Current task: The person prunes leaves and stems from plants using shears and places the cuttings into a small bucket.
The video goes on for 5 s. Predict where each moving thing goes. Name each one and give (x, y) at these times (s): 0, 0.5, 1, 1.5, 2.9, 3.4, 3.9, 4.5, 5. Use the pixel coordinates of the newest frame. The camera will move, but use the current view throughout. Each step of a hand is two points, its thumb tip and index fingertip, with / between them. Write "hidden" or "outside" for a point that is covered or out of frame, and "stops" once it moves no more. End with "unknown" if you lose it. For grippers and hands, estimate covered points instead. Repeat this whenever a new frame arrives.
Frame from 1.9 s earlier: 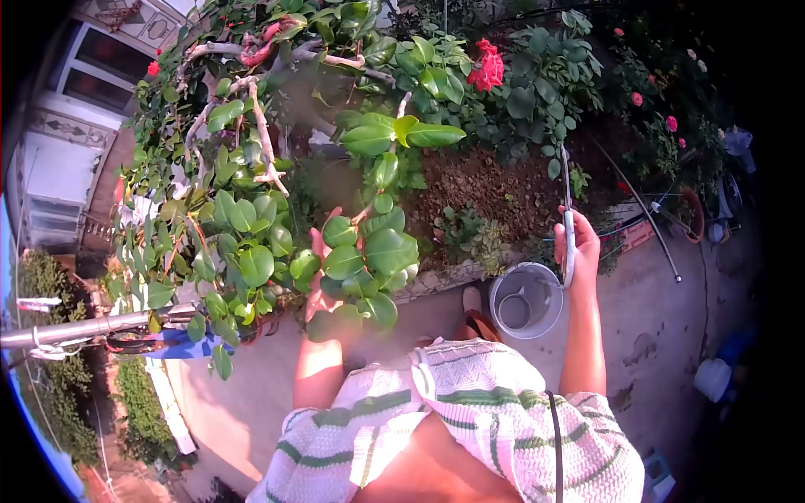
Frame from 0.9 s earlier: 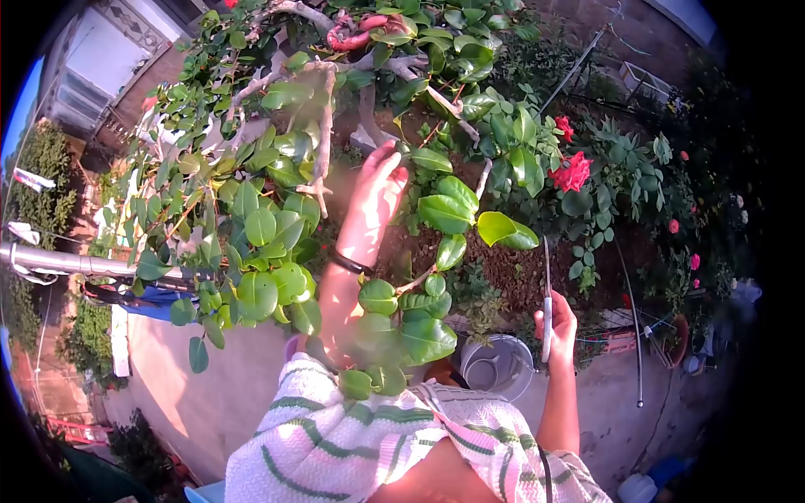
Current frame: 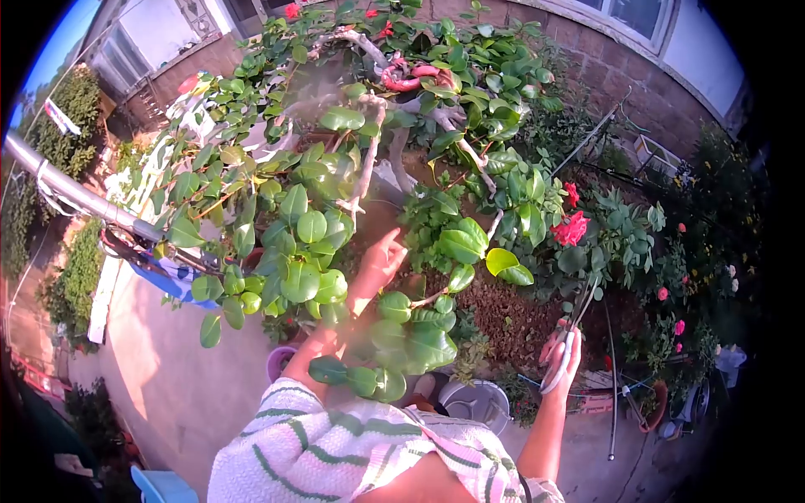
metal pruning shears: (570, 332) (584, 310) (570, 211) (560, 223) (509, 99) (496, 92) (500, 99) (489, 109) (483, 117)
small leafy stem cutting: hidden hidden hidden hidden hidden hidden hidden (379, 85) (407, 115)
left hand: (404, 253)/(399, 229) (297, 413)/(309, 402) (449, 72)/(444, 64) (459, 71)/(453, 68) (457, 51)/(458, 52) (458, 49)/(453, 50) (450, 46)/(455, 50) (372, 36)/(374, 39) (429, 79)/(428, 76)
right hand: (558, 341)/(564, 321) (565, 322)/(585, 292) (552, 226)/(568, 198) (543, 246)/(567, 214) (519, 109)/(522, 96) (506, 94)/(511, 85) (506, 107)/(509, 96) (482, 124)/(506, 111) (480, 133)/(497, 116)

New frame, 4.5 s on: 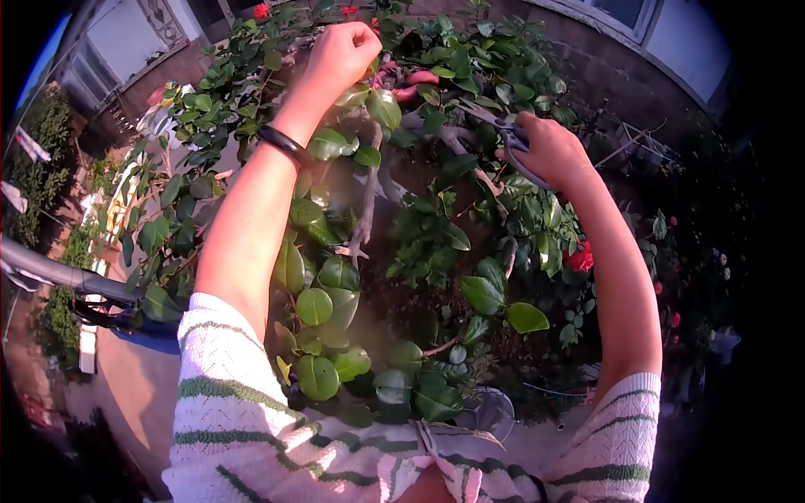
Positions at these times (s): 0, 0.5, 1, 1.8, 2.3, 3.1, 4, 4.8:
metal pruning shears: (508, 131) (500, 140) (488, 133) (469, 125) (566, 127) (593, 279) (561, 412) (569, 393)
small leafy stem cutting: (376, 101) (407, 134) (420, 131) (407, 143) (355, 57) (163, 479) (261, 422) hidden
left hand: (366, 39)/(368, 43) (433, 90)/(431, 87) (440, 95)/(432, 93) (441, 99)/(434, 95) (366, 12)/(367, 16) (123, 458)/(120, 451) (256, 431)/(260, 421) unknown
right hand: (502, 150)/(527, 133) (499, 160)/(515, 138) (491, 156)/(498, 132) (467, 146)/(484, 124) (549, 138)/(565, 122) (579, 294)/(585, 263) (536, 414)/(558, 391) (545, 408)/(563, 370)

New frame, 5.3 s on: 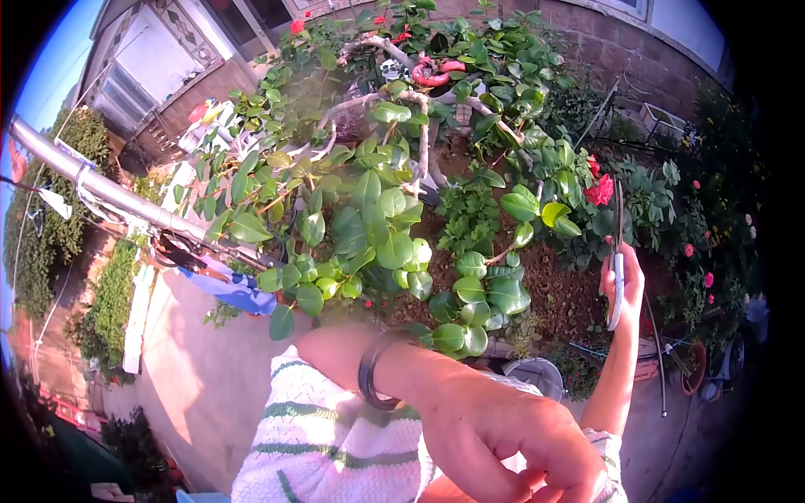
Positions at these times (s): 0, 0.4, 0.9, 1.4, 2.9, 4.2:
metal pruning shears: (619, 255) (603, 252) (611, 187) (587, 142) (486, 76) (537, 104)
bunch of green leaf cuttings: hidden hidden hidden hidden (449, 49) (410, 43)
left hand: outside (598, 408)/(659, 468) (439, 71)/(437, 65) (483, 70)/(476, 64) (453, 51)/(449, 48) (414, 38)/(411, 36)
right hand: (606, 268)/(609, 240) (585, 263)/(597, 238) (596, 200)/(604, 178) (577, 155)/(584, 134) (494, 83)/(492, 73) (528, 112)/(542, 102)

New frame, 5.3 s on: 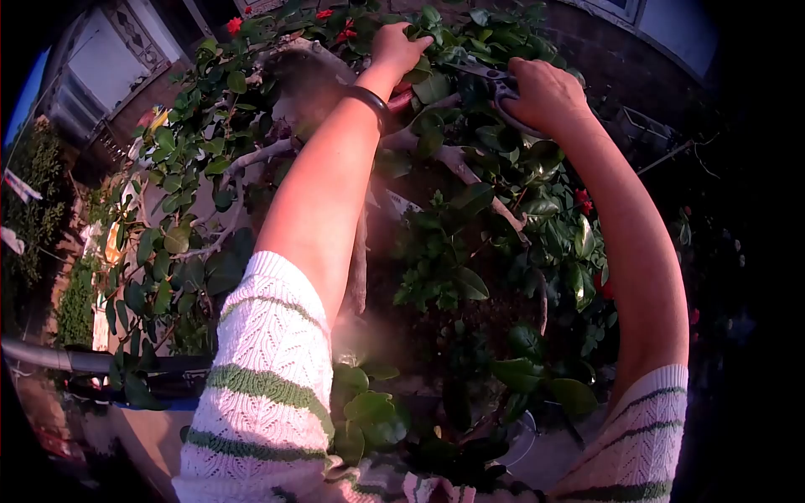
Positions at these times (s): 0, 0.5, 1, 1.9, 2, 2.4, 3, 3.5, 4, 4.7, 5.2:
metal pruning shears: (499, 80) (486, 75) (514, 77) (474, 74) (471, 72) (487, 70) (458, 62) (499, 50) (604, 292) (595, 375) (600, 380)
bunch of green leaf cuttings: (421, 60) (421, 58) (424, 64) (420, 68) (420, 68) (420, 67) (417, 65) (397, 62) (418, 74) (505, 90) (558, 124)
left hand: (431, 40)/(422, 37) (433, 36)/(426, 33) (428, 56)/(417, 46) (414, 55)/(408, 57) (415, 54)/(408, 56) (416, 51)/(406, 53) (419, 52)/(409, 52) (383, 38)/(380, 45) (430, 40)/(419, 36) (509, 84)/(499, 64) (580, 126)/(566, 89)
right hand: (507, 97)/(519, 77) (497, 95)/(506, 74) (509, 84)/(528, 76) (491, 98)/(497, 73) (490, 96)/(496, 73) (499, 96)/(506, 73) (468, 71)/(472, 62) (486, 52)/(508, 49) (588, 306)/(596, 282) (583, 381)/(589, 363) (588, 388)/(596, 372)

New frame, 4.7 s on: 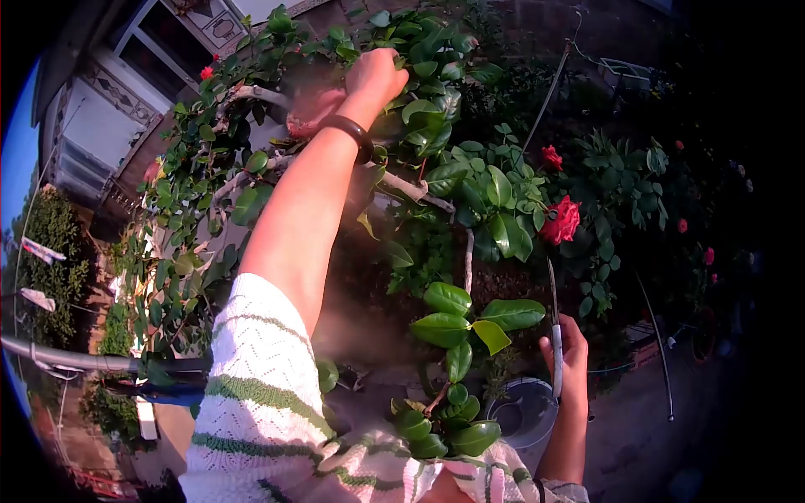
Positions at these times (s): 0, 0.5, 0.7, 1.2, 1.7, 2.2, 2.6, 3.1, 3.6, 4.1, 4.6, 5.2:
metal pruning shears: (556, 331) (567, 336) (575, 347) (573, 347) (608, 283) (498, 131) (483, 119) (477, 99) (534, 142) (572, 275) (561, 383) (456, 476)
bunch of green leaf cuttings: (402, 78) (464, 89) (469, 93) (457, 62) (442, 86) (449, 97) (437, 98) (438, 94) (393, 67) (101, 198) (162, 456) (311, 445)
left hand: (402, 71)/(393, 57) (483, 84)/(468, 54) (487, 92)/(470, 80) (461, 30)/(461, 41) (447, 48)/(442, 51) (441, 57)/(440, 63) (434, 56)/(432, 59) (449, 74)/(434, 67) (374, 17)/(376, 22) (55, 145)/(66, 138) (128, 457)/(128, 444) (286, 455)/(289, 451)
right hand: (539, 338)/(549, 319) (551, 346)/(562, 328) (561, 355)/(572, 339) (559, 357)/(573, 338) (606, 302)/(588, 282) (487, 118)/(486, 148) (498, 106)/(469, 141) (490, 84)/(456, 115) (554, 132)/(514, 160) (599, 295)/(547, 269) (575, 390)/(543, 366) (462, 473)/(443, 463)

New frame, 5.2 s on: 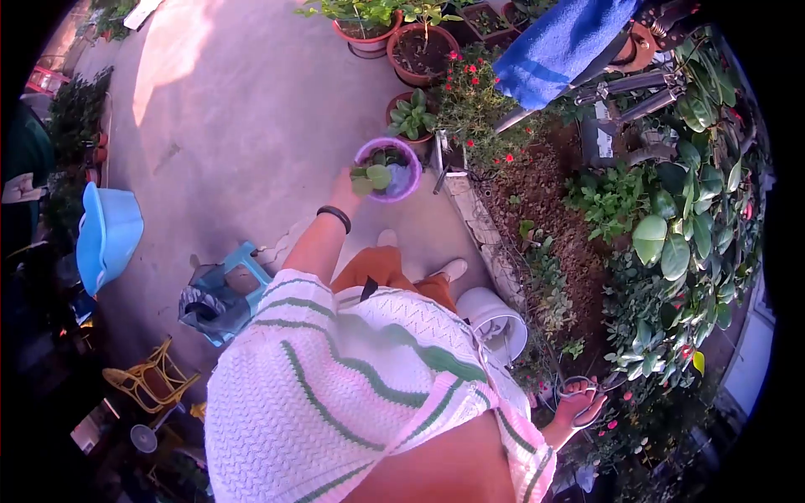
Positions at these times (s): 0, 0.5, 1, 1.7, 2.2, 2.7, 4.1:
metal pruning shears: (594, 392) (579, 364) (593, 354) (622, 376) (644, 374) (632, 381) (732, 390)
bunch of green leaf cuttings: (371, 179) (386, 162) (391, 170) stops
left hand: (349, 166)/(357, 166) (363, 156)/(373, 157) (375, 152)/(375, 159) (468, 147)/(446, 113) (612, 131)/(600, 85) (620, 115)/(625, 95) (622, 84)/(612, 49)
right hand: (605, 396)/(596, 377) (592, 367)/(576, 355) (603, 354)/(589, 341) (627, 373)/(624, 364) (645, 373)/(644, 360) (636, 379)/(637, 364) (734, 387)/(736, 378)

